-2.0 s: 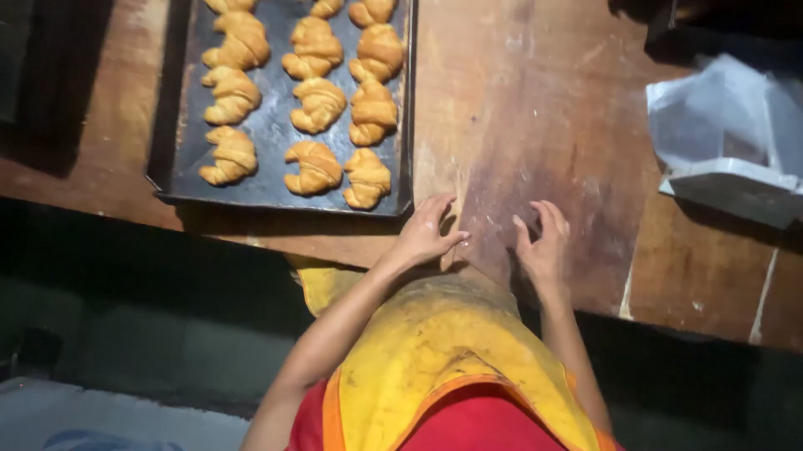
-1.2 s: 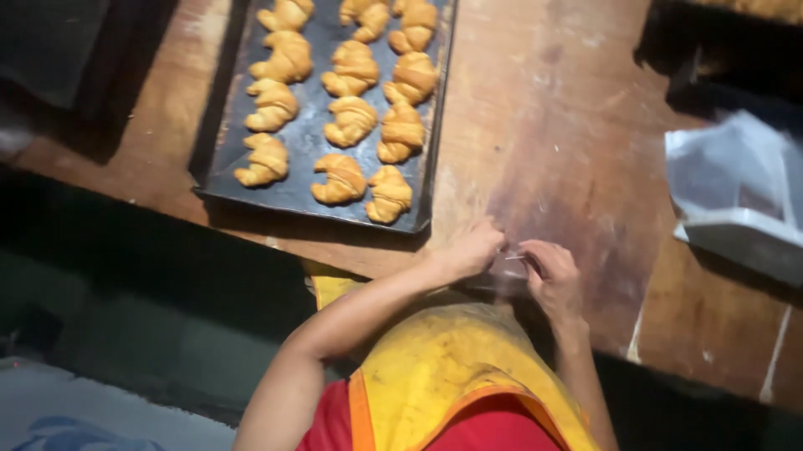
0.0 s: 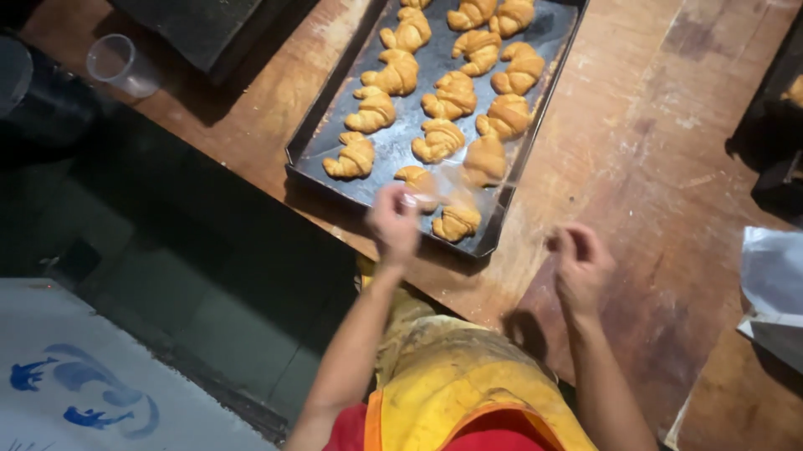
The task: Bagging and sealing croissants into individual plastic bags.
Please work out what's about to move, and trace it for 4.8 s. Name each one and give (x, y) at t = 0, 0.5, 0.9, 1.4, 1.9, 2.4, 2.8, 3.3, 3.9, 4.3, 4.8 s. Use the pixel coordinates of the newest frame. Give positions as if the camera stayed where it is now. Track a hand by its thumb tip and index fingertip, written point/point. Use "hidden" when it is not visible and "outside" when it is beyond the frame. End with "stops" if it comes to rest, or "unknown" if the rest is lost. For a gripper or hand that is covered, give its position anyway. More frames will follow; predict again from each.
white bag sealer: (775, 341) (775, 341) (775, 341) (775, 341) (775, 341) (775, 341) (775, 341) (775, 341) (775, 341) (775, 341) outside
golden croissant: (418, 187) (397, 182) (431, 198) (499, 282) (534, 286) (551, 272) (561, 260) (550, 263) (546, 232) (561, 254) (519, 241)
golden croissant: (457, 219) (438, 204) (497, 221) (515, 281) (548, 280) (563, 239) (575, 234) (547, 241) (555, 223) (566, 247) (520, 235)
clear plastic bag: (452, 188) (419, 170) (414, 164) (516, 240) (518, 231) (548, 237) (535, 245) (570, 250) (578, 253) (604, 278) (542, 249)
left hand: (409, 195)/(409, 191) (420, 192)/(413, 179) (397, 170)/(427, 164) (500, 245)/(526, 256) (484, 219)/(482, 215) (521, 245)/(528, 236) (507, 235)/(514, 227) (556, 275)/(561, 263) (563, 333)/(569, 331) (556, 253)/(569, 196) (499, 224)/(529, 230)
right hand: (556, 232)/(556, 228) (429, 221)/(450, 190) (500, 240)/(518, 183) (525, 320)/(532, 247) (572, 305)/(546, 272) (559, 297)/(590, 243) (573, 286)/(596, 243) (558, 287)/(581, 256) (561, 245)/(547, 238) (572, 277)/(561, 256) outside

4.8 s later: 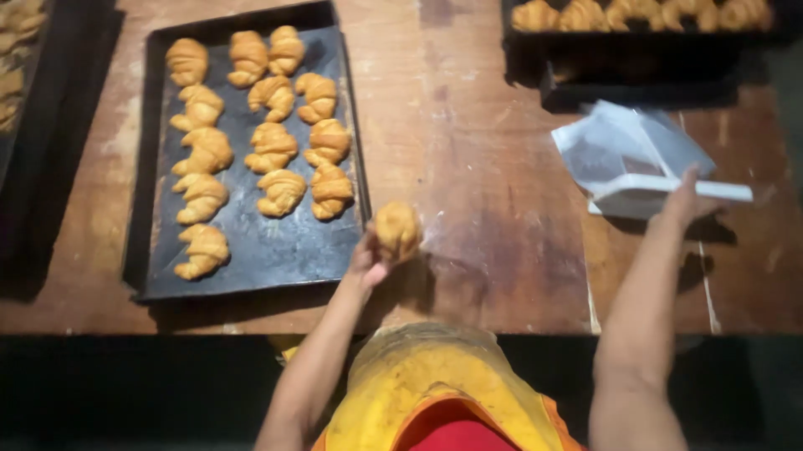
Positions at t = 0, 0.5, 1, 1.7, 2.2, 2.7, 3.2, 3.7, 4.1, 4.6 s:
white bag sealer: (665, 197) (572, 241) (454, 228) (447, 210) stops
golden croissant: (397, 231) (384, 210) (362, 232) (377, 282) (388, 321) (390, 322) (394, 279) (397, 244) (399, 220) (393, 171)
golden croissant: (401, 224) (390, 204) (368, 226) (386, 275) (399, 313) (401, 317) hidden hidden hidden (399, 168)
clear plastic bag: (401, 231) (388, 211) (366, 232) (404, 282) (393, 316) (390, 325) (451, 292) (459, 235) (404, 220) (391, 165)
left hand: (370, 224)/(403, 217) (361, 211)/(373, 202) (322, 233)/(369, 212) (413, 306)/(415, 242) (437, 302)/(439, 284) (428, 307)/(432, 305) (438, 309)/(433, 300) (457, 242)/(453, 243) (448, 221)/(437, 216) (375, 133)/(373, 143)
right hand: (694, 164)/(732, 196) (566, 241)/(571, 225) (418, 262)/(443, 197) (395, 286)/(389, 263) (425, 266)/(416, 254) (438, 326)/(402, 290) (452, 296)/(468, 311) (467, 245)/(470, 241) (461, 211)/(459, 215) (569, 155)/(590, 140)

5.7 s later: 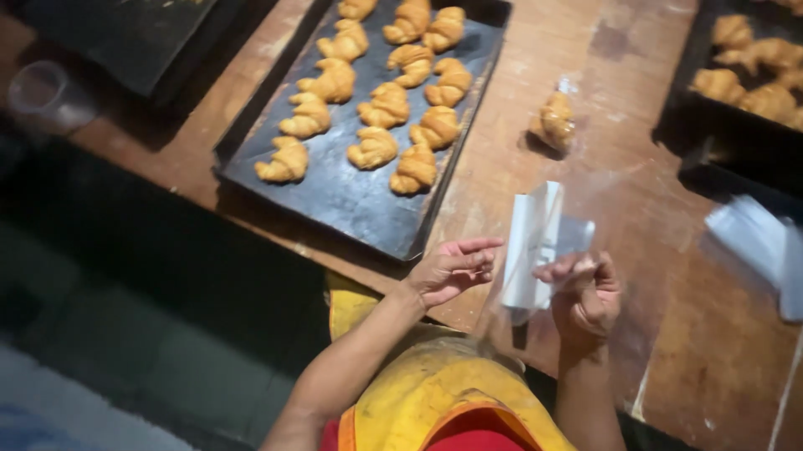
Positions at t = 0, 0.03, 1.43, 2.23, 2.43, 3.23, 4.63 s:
golden croissant: (373, 148) (373, 148) (373, 148) (373, 148) (373, 148) (373, 148) (338, 165)
golden croissant: (414, 169) (414, 169) (414, 169) (414, 169) (414, 169) (414, 169) (374, 194)
clear plastic bag: (552, 238) (539, 244) (415, 248) (429, 236) (417, 250) (396, 264) (373, 161)
left hand: (478, 253)/(494, 247) (471, 252)/(486, 249) (358, 256)/(343, 207) (405, 257)/(390, 267) (411, 268)/(407, 275) (388, 273)/(388, 271) (354, 168)/(348, 152)
right hand: (583, 272)/(582, 267) (579, 271)/(578, 267) (438, 248)/(426, 241) (453, 239)/(469, 213) (413, 274)/(420, 250) (400, 284)/(405, 259) (379, 211)/(376, 173)

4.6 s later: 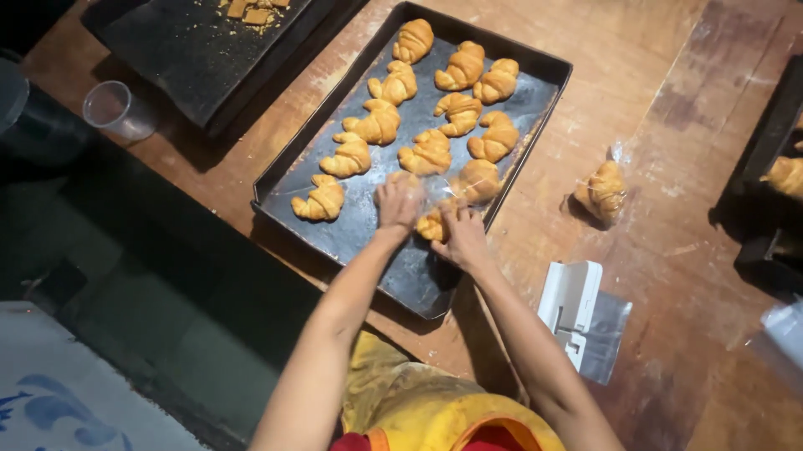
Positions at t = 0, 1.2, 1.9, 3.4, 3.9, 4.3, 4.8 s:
golden croissant: (403, 188) (403, 350) (510, 361) (484, 353) (473, 370) (450, 330) (471, 367)
golden croissant: (477, 182) (424, 325) (516, 327) (492, 320) (491, 336) (462, 304) (476, 331)
golden croissant: (435, 223) (437, 252) stops
clear plastic bag: (439, 190) (414, 255) (429, 273) (437, 311) (470, 318) (454, 308) (472, 326)
left hand: (419, 194)/(416, 178) (410, 275)/(433, 271) (402, 279)/(399, 273) (501, 378)/(507, 369) (504, 388)/(511, 380) (525, 414)/(539, 401) (456, 350)/(469, 278)
right hand: (440, 242)/(443, 204) (409, 368)/(442, 287) (505, 358)/(531, 314) (494, 330)/(532, 300) (510, 338)/(498, 317) (482, 328)/(503, 287) (479, 345)/(513, 293)

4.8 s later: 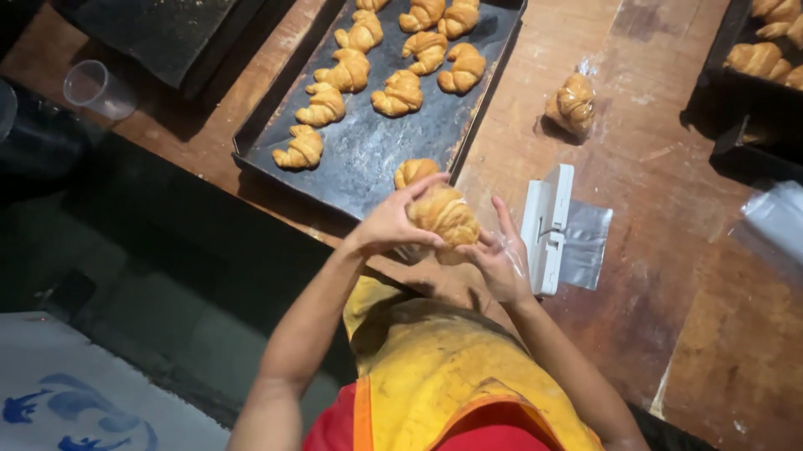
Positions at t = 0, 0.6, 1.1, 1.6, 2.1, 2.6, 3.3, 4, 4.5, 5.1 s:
golden croissant: (442, 220) (464, 249) (450, 283) (437, 305) (427, 323) (444, 280) (484, 265) (451, 222) (516, 118) (516, 118)
golden croissant: (453, 215) (474, 244) (456, 280) (445, 301) (435, 320) (458, 295) (491, 260) (510, 165) (520, 111) (520, 111)
clear plastic bag: (454, 228) (473, 248) (458, 261) (462, 267) (433, 320) (501, 324) (493, 265) (484, 237) (517, 113) (517, 113)
clear plastic bag: hidden hidden hidden hidden hidden hidden hidden hidden (629, 230) (567, 212)
small stack of clear plastic bags: (585, 246) (585, 246) (585, 246) (585, 246) (585, 246) (585, 246) (585, 246) (585, 246) (625, 237) (559, 282)
left hand: (441, 249)/(444, 179) (445, 247)/(472, 225) (465, 256)/(466, 247) (462, 316)/(476, 243) (470, 306)/(462, 309) (501, 337)/(493, 314) (552, 264)/(541, 268) (504, 226)/(492, 221) (513, 145)/(515, 137) (540, 233)/(550, 211)
right hand: (463, 245)/(493, 197) (475, 260)/(508, 212) (480, 267)/(491, 241) (440, 263)/(444, 265) (477, 304)/(465, 261) (512, 348)/(510, 331) (571, 258)/(566, 259) (588, 253)/(592, 246) (645, 264)/(646, 251) (590, 248)/(606, 220)

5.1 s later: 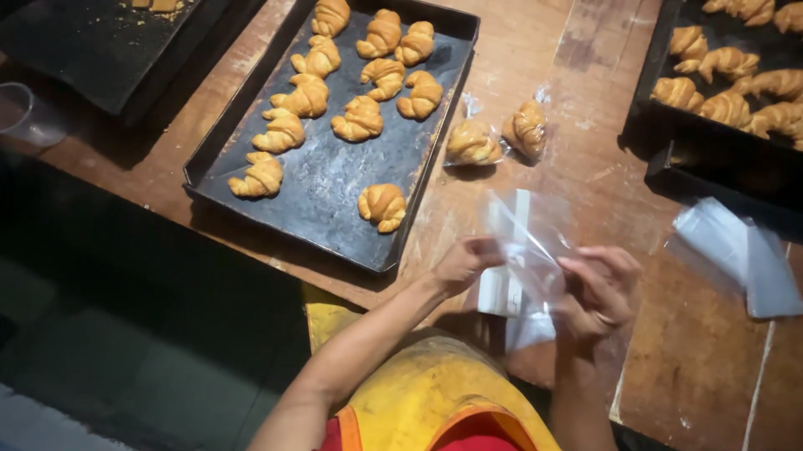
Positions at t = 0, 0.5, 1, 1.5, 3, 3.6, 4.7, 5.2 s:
golden croissant: (383, 205) (383, 205) (383, 205) (383, 205) (374, 208) (387, 222) (533, 297) (537, 328)
golden croissant: (257, 175) (257, 175) (257, 175) (257, 175) (252, 169) (319, 200) (506, 293) (534, 320)
clear plastic bag: (527, 244) (457, 239) (417, 241) (439, 258) (280, 159) (273, 156) (456, 248) (455, 259)
clear plastic bag: (540, 251) (517, 239) (544, 219) (585, 224) stops
left hand: (501, 261)/(511, 239) (435, 237)/(440, 230) (389, 227)/(392, 220) (437, 249)/(434, 245) (278, 171)/(276, 167) (294, 172)/(319, 165) (427, 237)/(426, 228) (479, 269)/(481, 263)
right hand: (550, 285)/(564, 259) (557, 262)/(556, 239) (612, 233)/(612, 224) (498, 268)/(504, 233) (377, 219)/(382, 184) (389, 253)/(397, 192) (519, 335)/(547, 266) (512, 347)/(566, 310)

